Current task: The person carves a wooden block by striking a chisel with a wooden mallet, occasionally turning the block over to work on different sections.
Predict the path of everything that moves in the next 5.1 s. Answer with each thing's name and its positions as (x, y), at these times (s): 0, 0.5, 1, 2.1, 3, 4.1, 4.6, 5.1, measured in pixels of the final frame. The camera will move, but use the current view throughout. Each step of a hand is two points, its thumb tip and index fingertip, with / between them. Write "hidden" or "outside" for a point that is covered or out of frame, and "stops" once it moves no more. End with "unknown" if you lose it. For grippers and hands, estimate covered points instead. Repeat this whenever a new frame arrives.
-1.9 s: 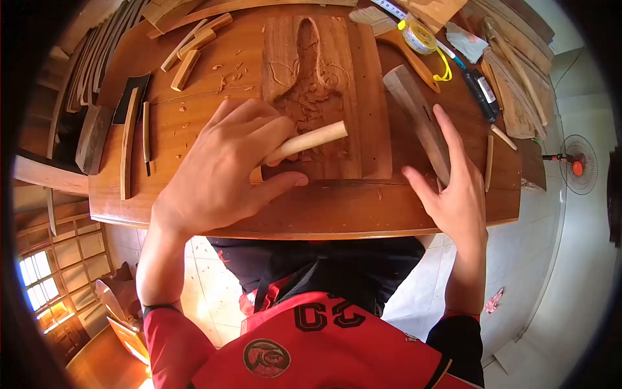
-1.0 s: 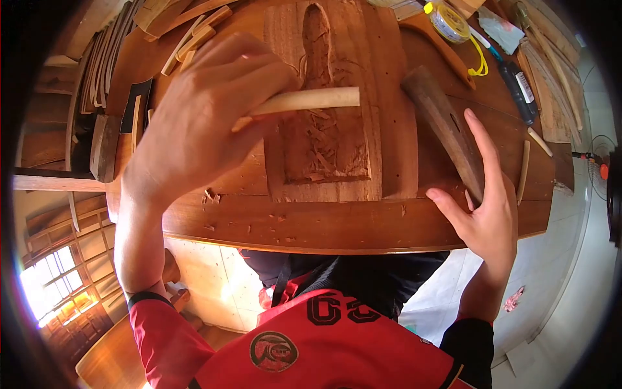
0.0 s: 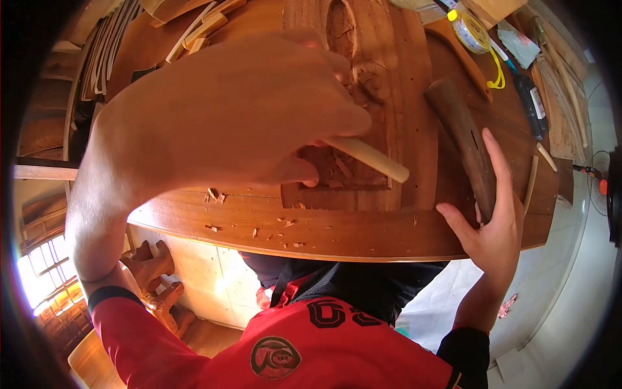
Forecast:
chisel with pale wooden handle: (355, 149) (282, 65) (249, 132) (283, 152) (301, 166) hidden (231, 140) (256, 90)
dark wooden mallet stick: (466, 146) (467, 148) (467, 148) (478, 152) (419, 159) (376, 285) (454, 225) (456, 165)
left hand: (303, 164)/(315, 129) (276, 120)/(280, 98) (280, 172)/(278, 130) (294, 188)/(288, 148) (282, 200)/(273, 170) (290, 230)/(313, 209) (269, 187)/(240, 132) (272, 132)/(237, 43)
right hand: (443, 203)/(485, 134) (439, 208)/(486, 138) (439, 206)/(487, 135) (474, 197)/(503, 155) (474, 294)/(501, 173) (429, 340)/(463, 302) (454, 286)/(481, 229) (424, 244)/(462, 166)

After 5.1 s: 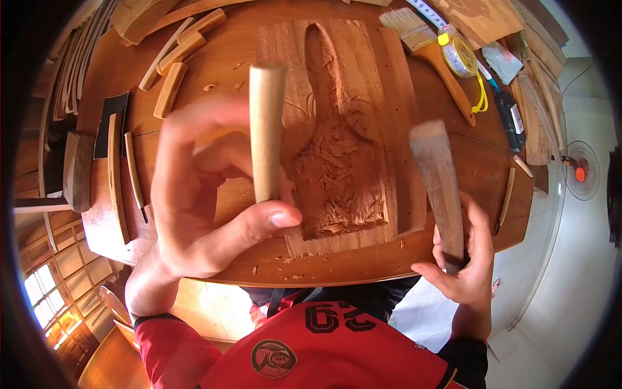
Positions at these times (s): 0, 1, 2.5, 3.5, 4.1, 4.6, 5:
chisel with pale wooden handle: (266, 160) (287, 182) (300, 187) (308, 206) (346, 288) (292, 196) (295, 186)
dark wooden mallet stick: (442, 194) (436, 187) (438, 183) (384, 210) (406, 243) (448, 221) (441, 212)
left hand: (294, 215)/(233, 91) (325, 240)/(305, 195) (290, 224)/(290, 202) (297, 242)/(282, 224) (304, 279)/(311, 268) (288, 231)/(291, 206) (290, 218)/(296, 199)
right hand: (414, 267)/(448, 195) (417, 257)/(449, 192) (496, 303)/(521, 180) (486, 310)/(491, 200) (441, 310)/(463, 245) (451, 281)/(468, 224) (445, 267)/(461, 214)

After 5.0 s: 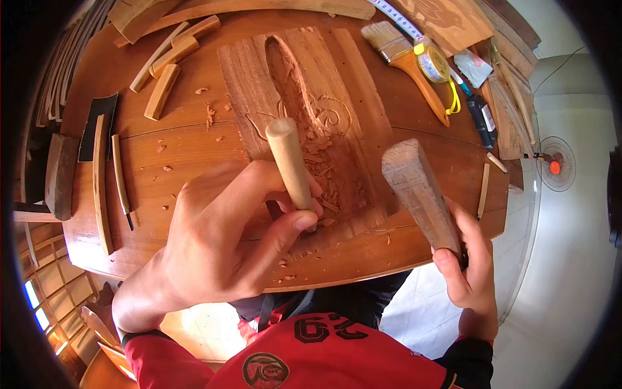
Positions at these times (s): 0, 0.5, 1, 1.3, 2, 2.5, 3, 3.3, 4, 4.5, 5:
chisel with pale wooden handle: (295, 177) (317, 207) (321, 219) (331, 221) (348, 250) (361, 303) (286, 178) (300, 185) (313, 188) (319, 193) (328, 196)
dark wooden mallet stick: (426, 202) (447, 186) (411, 228) (510, 178) (543, 204) (431, 252) (411, 200) (401, 175) (446, 189) (497, 170) (497, 171)
wooden block with carved bottle-shaped recess: (309, 126) (309, 126) (309, 126) (309, 126) (309, 126) (299, 133) (295, 129) stops
left hand: (291, 209)/(296, 190) (295, 235)/(296, 217) (310, 246)/(301, 229) (316, 251)/(300, 240) (319, 263)/(313, 255) (321, 280)/(337, 271) (287, 215)/(284, 189) (305, 218)/(299, 192) (316, 230)/(309, 198) (310, 231)/(302, 211) (309, 232)/(302, 218)
right hand: (435, 253)/(444, 202) (457, 263)/(476, 187) (472, 310)/(508, 207) (473, 304)/(526, 241) (443, 314)/(483, 270) (434, 308)/(461, 251) (387, 263)/(424, 190) (383, 243)/(414, 171) (420, 263)/(453, 191) (477, 278)/(515, 212) (478, 280)/(516, 225)

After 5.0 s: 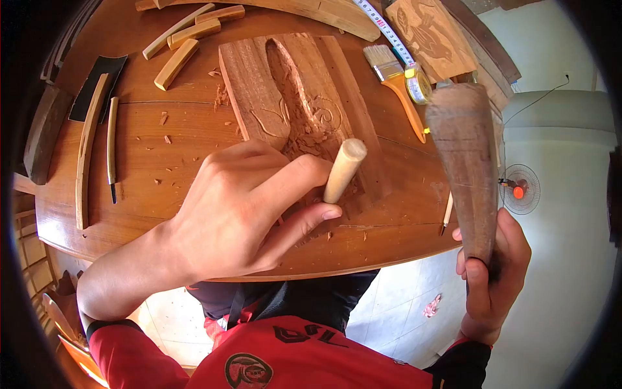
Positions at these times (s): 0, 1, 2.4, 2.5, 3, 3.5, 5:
chisel with pale wooden handle: (338, 180) (360, 204) (433, 78) (396, 34) (239, 44) (232, 124) (395, 63)
dark wooden mallet stick: (469, 175) (482, 168) (421, 180) (415, 177) (437, 158) (433, 126) (446, 130)
wooden block with carved bottle-shaped recess: (303, 122) (303, 122) (305, 160) (302, 149) (290, 133) (304, 158) (338, 171)
left hand: (317, 212)/(313, 197) (318, 226)/(328, 200) (409, 107)/(404, 87) (394, 63)/(379, 54) (223, 67)/(240, 41) (238, 140)/(230, 142) (393, 86)/(397, 64)
right hand: (455, 266)/(486, 216) (485, 283)/(518, 209) (398, 214)/(424, 142) (369, 237)/(427, 143) (396, 181)/(448, 106) (406, 133)/(436, 87) (440, 132)/(458, 96)

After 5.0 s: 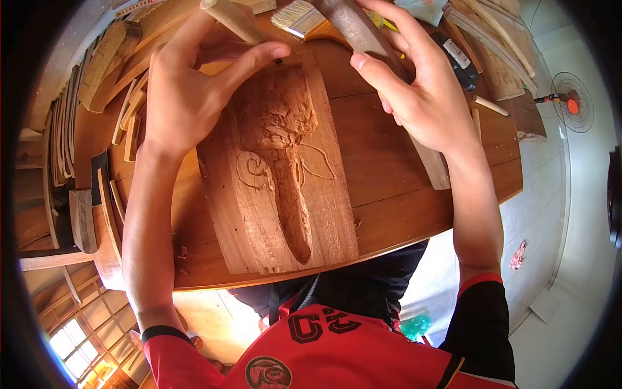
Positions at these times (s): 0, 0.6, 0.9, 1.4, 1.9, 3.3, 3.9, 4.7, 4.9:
chisel with pale wooden handle: (243, 29) (270, 39) (268, 34) (272, 43) (284, 39) (272, 31) (274, 30) (263, 23) (254, 30)
dark wooden mallet stick: (374, 49) (373, 56) (385, 42) (326, 25) (331, 20) (439, 49) (455, 66) (392, 35) (414, 20)
left hand: (261, 50)/(251, 26) (277, 66)/(270, 45) (273, 65)/(264, 42) (291, 62)/(265, 46) (282, 58)/(279, 32) (263, 42)/(281, 2) (266, 43)/outside (258, 35)/outside (246, 29)/outside
right hand: (355, 57)/outside (358, 63)/outside (379, 52)/outside (441, 122)/(417, 57) (449, 128)/(420, 44) (454, 99)/outside (461, 105)/outside (426, 68)/outside (437, 62)/outside

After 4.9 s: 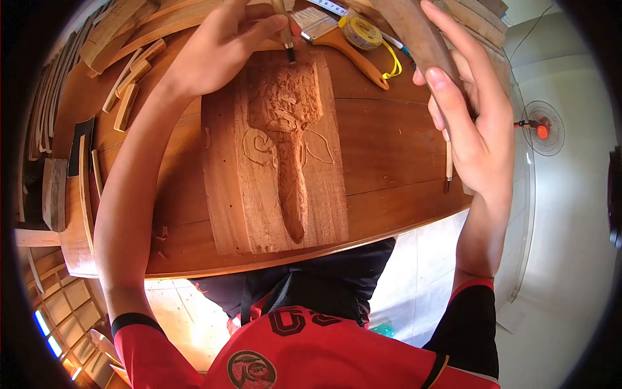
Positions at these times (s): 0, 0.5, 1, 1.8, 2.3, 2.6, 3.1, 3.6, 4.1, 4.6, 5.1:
chisel with pale wooden handle: (283, 23) (307, 26) (313, 31) (315, 23) (310, 26) (310, 25) (304, 34) (303, 38) (310, 29) (309, 29) (344, 48)
dark wooden mallet stick: (425, 44) (449, 63) (448, 81) (476, 74) (437, 47) (463, 43) (477, 73) (488, 68) (405, 76) (391, 82) (419, 45)
left hand: (279, 21)/outside (291, 35)/(311, 11) (294, 47)/(314, 16) (300, 46)/(313, 14) (300, 38)/(308, 9) (305, 34)/(314, 4) (297, 37)/(304, 14) (302, 38)/(308, 17) (306, 34)/(317, 14) (300, 33)/(304, 20) (284, 59)/(306, 43)
right hand: (435, 75)/(431, 11) (448, 88)/(453, 21) (452, 102)/(455, 33) (432, 83)/outside (414, 26)/outside (439, 35)/outside (465, 6)/outside outside (387, 7)/outside outside (358, 37)/(365, 32)

